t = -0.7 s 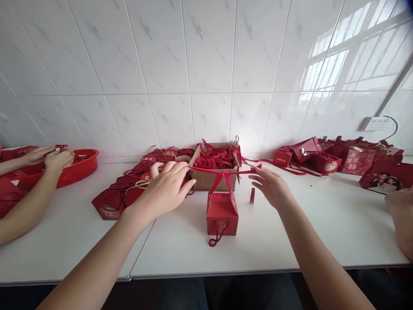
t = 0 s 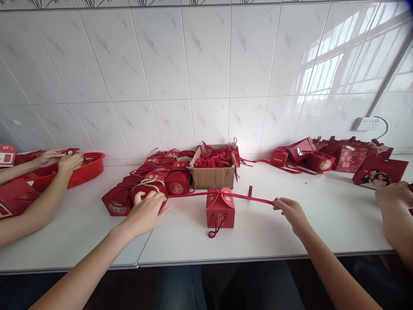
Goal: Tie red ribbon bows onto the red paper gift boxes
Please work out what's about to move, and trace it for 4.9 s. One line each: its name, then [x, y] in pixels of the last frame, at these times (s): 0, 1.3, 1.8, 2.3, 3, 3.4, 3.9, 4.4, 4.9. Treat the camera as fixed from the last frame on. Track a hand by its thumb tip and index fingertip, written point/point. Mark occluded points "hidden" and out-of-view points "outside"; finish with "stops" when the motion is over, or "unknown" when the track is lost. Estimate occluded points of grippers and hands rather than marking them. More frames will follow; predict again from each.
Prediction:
red satin ribbon: [221, 194] [221, 197] [222, 196] [221, 198] [225, 195] [229, 192] [230, 193] [227, 194] [224, 197]
left hand: [170, 206]/[167, 207] [214, 198]/[209, 192] [216, 200]/[210, 202] [210, 194]/[203, 202] [213, 198]/[207, 200] [224, 183]/[225, 189] [230, 183]/[229, 186] [219, 195]/[210, 204] [215, 199]/[203, 202]
right hand: [273, 202]/[273, 208] [231, 194]/[235, 195] [231, 195]/[242, 205] [234, 195]/[244, 203] [240, 194]/[239, 200] [235, 190]/[230, 190] [228, 190]/[229, 190] [227, 190]/[228, 193] [227, 193]/[229, 198]

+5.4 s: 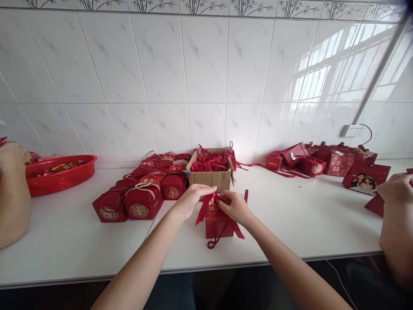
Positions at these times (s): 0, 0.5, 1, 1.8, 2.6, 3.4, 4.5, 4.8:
red gift box with red cord handle: [219, 220] [219, 220] [219, 220] [219, 220] [216, 223] [218, 227] [217, 230] [217, 230]
red satin ribbon: [214, 199] [224, 197] [223, 197] [222, 201] [222, 203] [220, 205] [212, 219] [212, 219]
left hand: [216, 188]/[209, 202] [221, 183]/[224, 182] [220, 198]/[218, 200] [220, 200]/[219, 201] [218, 205]/[220, 204] [214, 208]/[220, 210] [214, 200]/[216, 202] [215, 210]/[216, 210]
right hand: [220, 203]/[220, 205] [218, 199]/[227, 207] [222, 196]/[227, 195] [221, 202]/[220, 205] [225, 198]/[223, 212] [224, 206]/[221, 200] [229, 212]/[211, 217] [230, 213]/[211, 217]

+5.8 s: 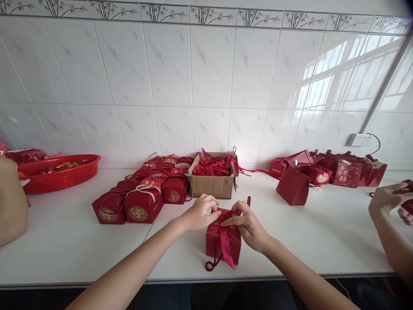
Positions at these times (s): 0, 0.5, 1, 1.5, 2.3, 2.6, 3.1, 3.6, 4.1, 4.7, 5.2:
red satin ribbon: [223, 223] [227, 217] [227, 215] [228, 213] [225, 216] [224, 215] [223, 215] [224, 215] stops
left hand: [220, 213]/[215, 217] [226, 212]/[218, 218] [231, 214]/[226, 214] [229, 209]/[220, 215] [230, 215]/[219, 214] [230, 215]/[219, 215] [227, 215]/[222, 215] [228, 210]/[222, 213] [227, 213]/[222, 213] [228, 214]/[224, 215] [225, 209]/[215, 215]
right hand: [236, 218]/[219, 225] [238, 216]/[225, 222] [235, 211]/[234, 211] [236, 212]/[237, 210] [231, 205]/[234, 214] [230, 205]/[233, 214] [230, 203]/[228, 206] [231, 203]/[230, 205] [234, 201]/[235, 204] [236, 204]/[237, 207] [243, 202]/[238, 203]

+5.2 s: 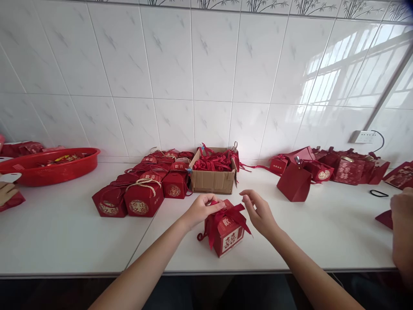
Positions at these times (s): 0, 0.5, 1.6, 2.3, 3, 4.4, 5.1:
red gift box with red cord handle: [225, 231] [223, 233] [220, 233] [286, 237] [254, 172] stops
red satin ribbon: [226, 213] [221, 214] [217, 216] [290, 217] [253, 165] stops
red gift box with gold rope handle: [143, 197] [143, 197] [143, 197] [143, 197] [143, 197] [217, 212] [216, 216]
left hand: [226, 204]/[216, 210] [226, 201]/[216, 208] [198, 205]/[204, 198] [195, 227]/[193, 223] [172, 216]/[161, 208] [212, 219]/[210, 195] [209, 221]/[209, 204]
right hand: [244, 197]/[240, 199] [225, 211]/[223, 214] [239, 238]/[235, 198] [295, 235]/[297, 205] [267, 227]/[263, 216] [266, 227]/[262, 216] [226, 206]/[225, 205]

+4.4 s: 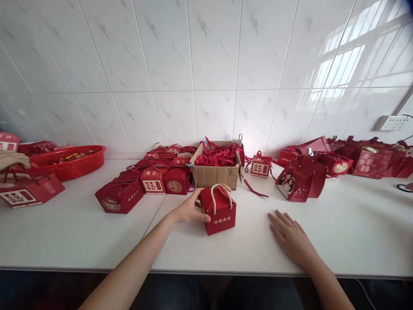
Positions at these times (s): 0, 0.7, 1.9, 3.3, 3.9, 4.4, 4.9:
red gift box with gold rope handle: [218, 211] [217, 215] [218, 211] [219, 209] [220, 206] [222, 192] [222, 203]
red satin ribbon: hidden hidden hidden hidden hidden [255, 181] [245, 186]
left hand: [212, 219]/[211, 192] [210, 220]/[210, 201] [200, 200]/[200, 206] [203, 202]/[203, 204] [215, 213]/[210, 192] [212, 187]/[214, 177] [223, 193]/[217, 192]
right hand: [273, 225]/[268, 214] [227, 205]/[226, 204] [217, 156]/[218, 155] unknown

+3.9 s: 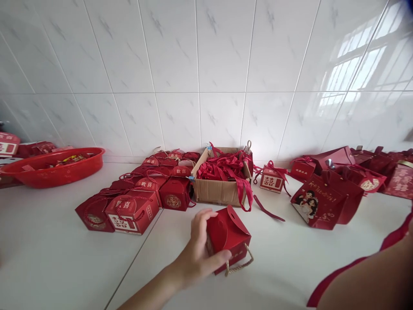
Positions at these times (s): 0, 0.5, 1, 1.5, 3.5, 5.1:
red gift box with gold rope handle: [227, 239] [233, 227] [230, 233] [230, 232] [231, 227] [231, 227]
red satin ribbon: hidden [278, 210] [262, 213] [260, 217] [243, 206] [250, 206]
left hand: [221, 249]/[214, 214] [220, 219]/[222, 202] [232, 219]/[223, 216] [235, 215]/[228, 212] unknown

